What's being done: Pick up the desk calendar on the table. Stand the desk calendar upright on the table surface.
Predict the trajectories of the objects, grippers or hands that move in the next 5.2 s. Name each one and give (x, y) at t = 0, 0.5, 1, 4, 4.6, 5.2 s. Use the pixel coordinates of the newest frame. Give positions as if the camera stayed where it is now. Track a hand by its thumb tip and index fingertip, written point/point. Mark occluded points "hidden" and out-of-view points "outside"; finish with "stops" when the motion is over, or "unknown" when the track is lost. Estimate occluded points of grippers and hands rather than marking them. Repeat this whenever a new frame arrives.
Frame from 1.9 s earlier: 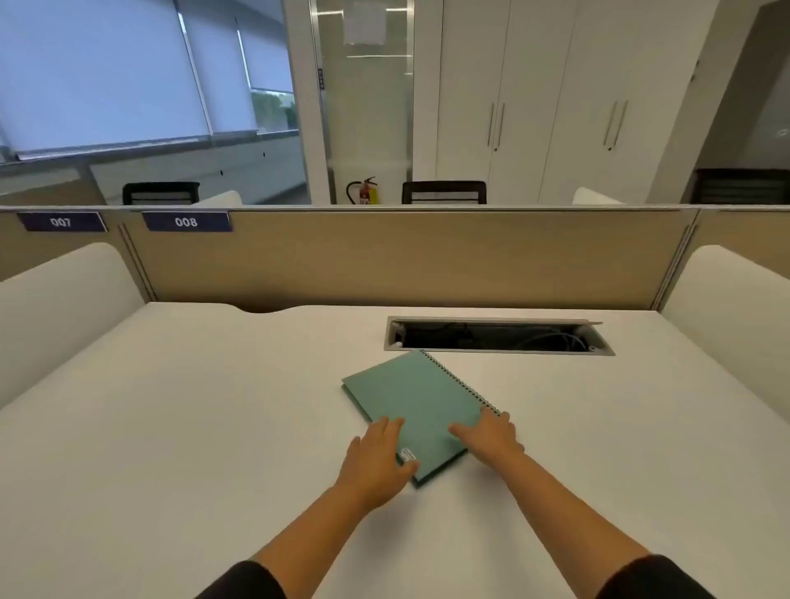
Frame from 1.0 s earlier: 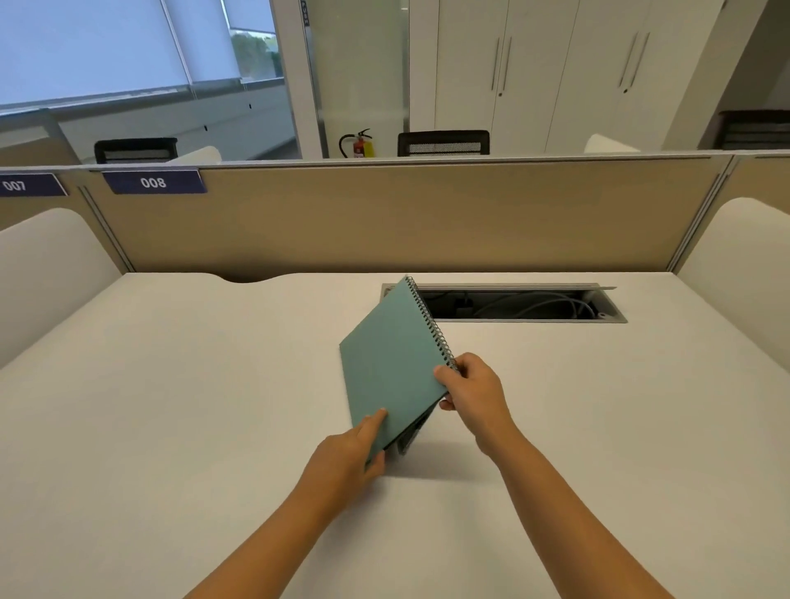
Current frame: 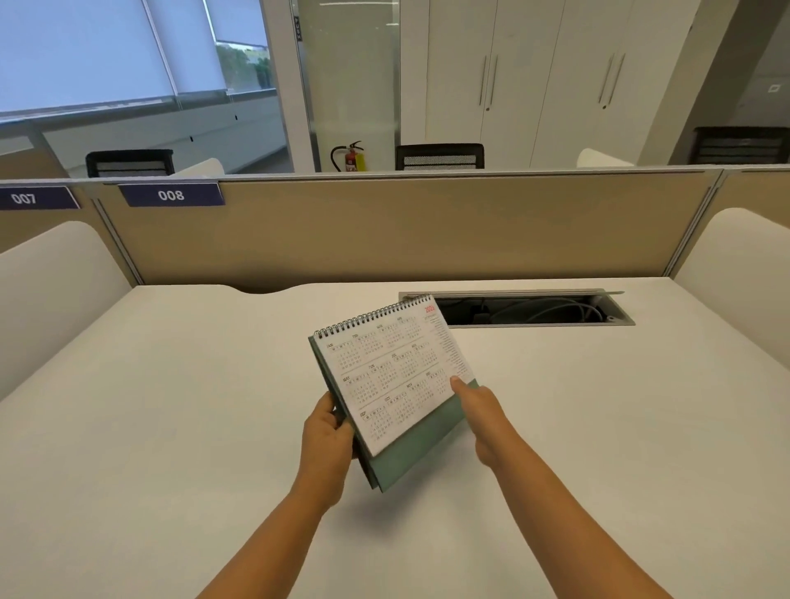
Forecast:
green spiral-bound desk calendar: (394, 389) (411, 406) (432, 425) hidden (311, 345) (314, 301)
left hand: (364, 407)/(361, 381) (336, 425)/(354, 402) (338, 385)/(366, 384) unknown
right hand: (451, 376)/(456, 376) (498, 401)/(486, 381) (472, 397)/(500, 366) unknown

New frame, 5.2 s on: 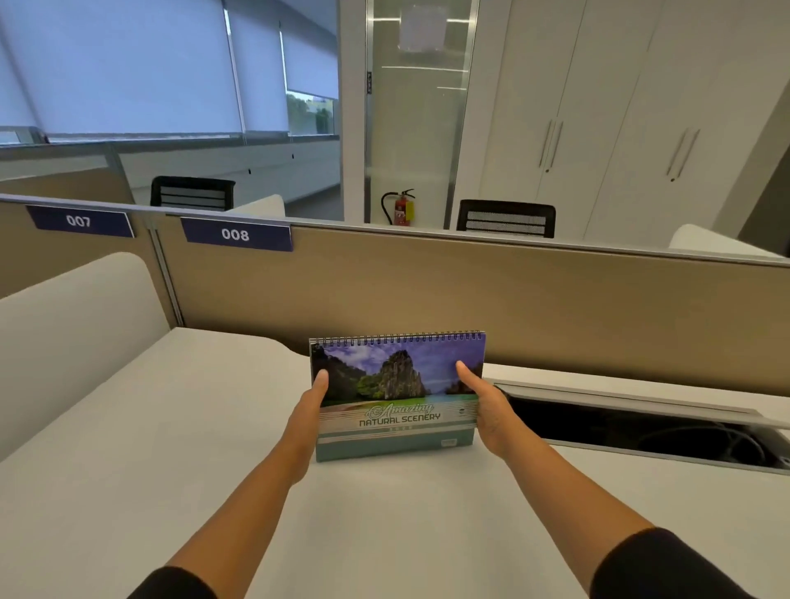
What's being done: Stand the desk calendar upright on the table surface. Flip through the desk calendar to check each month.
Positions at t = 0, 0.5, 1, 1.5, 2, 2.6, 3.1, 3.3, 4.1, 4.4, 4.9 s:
green spiral-bound desk calendar: (396, 395) (394, 390) (371, 380) (372, 379) (372, 379) (375, 389) (369, 382) (370, 383) stops
left hand: (324, 370)/(347, 378) (311, 383)/(341, 387) (291, 373)/(320, 376) (289, 423)/(290, 408) (269, 415)/(296, 411) (273, 423)/(275, 408) (304, 320)/(269, 287) (303, 274)/(265, 249) (311, 405)/(311, 390) (311, 407)/(314, 393) (299, 416)/(302, 418)
right hand: (453, 364)/(441, 374) (460, 369)/(439, 385) (443, 369)/(416, 382) (459, 425)/(460, 407) (451, 430)/(451, 409) (456, 402)/(450, 409) (526, 286)/(461, 291) (511, 267)/(457, 265) (451, 418)/(455, 393) (447, 414)/(435, 394) (449, 402)/(451, 403)

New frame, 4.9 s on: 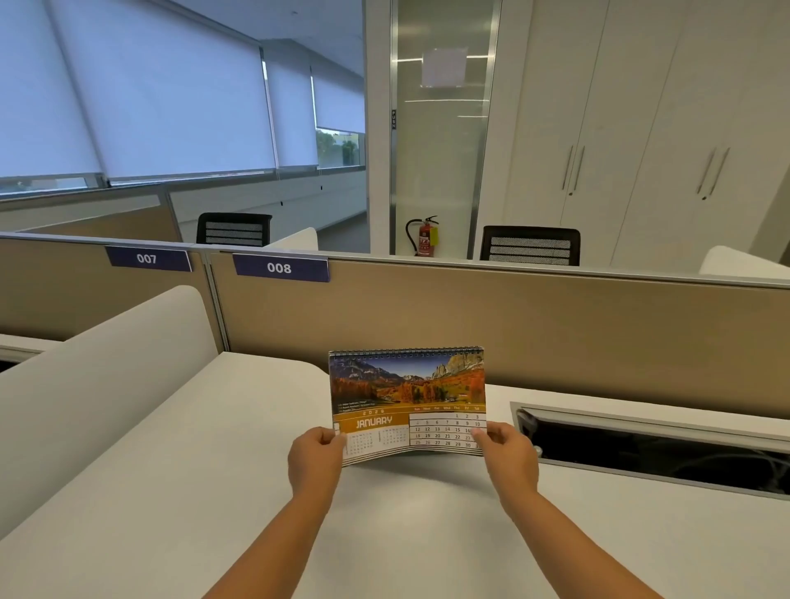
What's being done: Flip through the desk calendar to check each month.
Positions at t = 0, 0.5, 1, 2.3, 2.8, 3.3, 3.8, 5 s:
left hand: (340, 434)/(342, 436) (331, 351)/(351, 358) (320, 346)/(321, 344) (329, 403)/(344, 408) (326, 272)/(370, 293) (300, 408)/(304, 407) (343, 437)/(337, 423) (299, 422)/(352, 430)
right hand: (478, 424)/(480, 425) (533, 419)/(481, 417) (479, 434)/(474, 425) (521, 413)/(481, 419) (517, 424)/(482, 429) (497, 439)/(490, 436) (474, 440)/(475, 417) (429, 484)/(434, 448)

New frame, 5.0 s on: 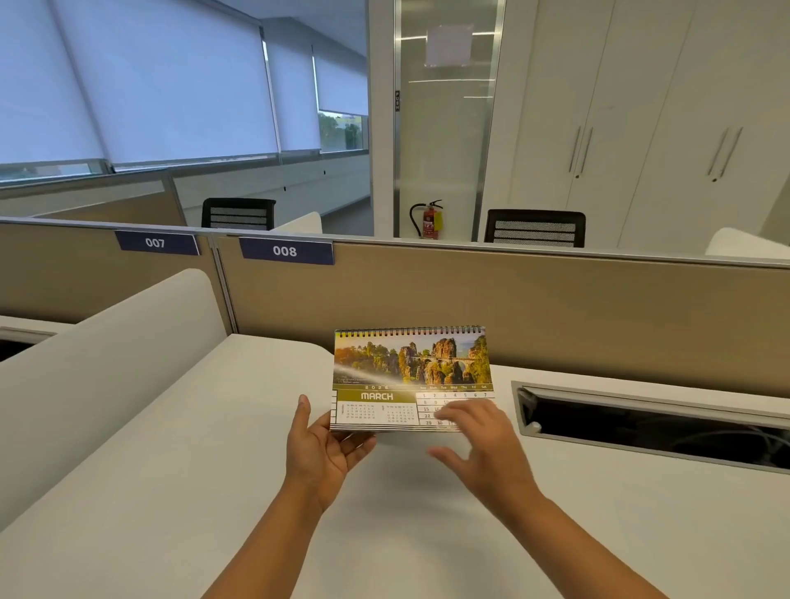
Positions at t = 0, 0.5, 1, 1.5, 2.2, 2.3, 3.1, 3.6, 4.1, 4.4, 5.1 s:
left hand: (308, 396)/(358, 404) (311, 391)/(357, 401) (314, 392)/(356, 399) (318, 391)/(361, 398) (345, 413)/(356, 409) (346, 414)/(356, 408) (325, 402)/(355, 400) (316, 394)/(361, 399) (323, 392)/(366, 401) (343, 405)/(363, 404) (341, 413)/(359, 408)
right hand: (431, 454)/(437, 420) (425, 433)/(424, 428) (419, 431)/(422, 423) (415, 408)/(428, 403) (438, 384)/(444, 370) (448, 379)/(451, 344) (418, 340)/(428, 318) (398, 432)/(397, 429) (386, 404)/(395, 389) (411, 365)/(403, 356) (377, 390)/(386, 344)

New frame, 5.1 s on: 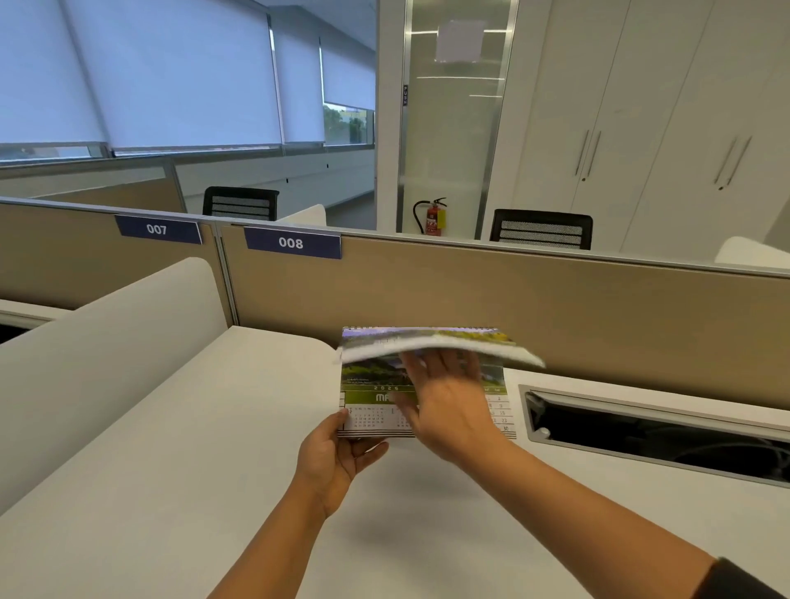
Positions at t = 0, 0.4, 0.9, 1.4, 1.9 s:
left hand: (348, 413)/(367, 409) (339, 406)/(364, 402) (328, 372)/(374, 382) (322, 271)/(398, 298) (331, 273)/(381, 304)
right hand: (388, 392)/(398, 344) (401, 333)/(412, 301) (525, 332)/(519, 320) (529, 398)/(525, 379) (519, 394)/(518, 377)

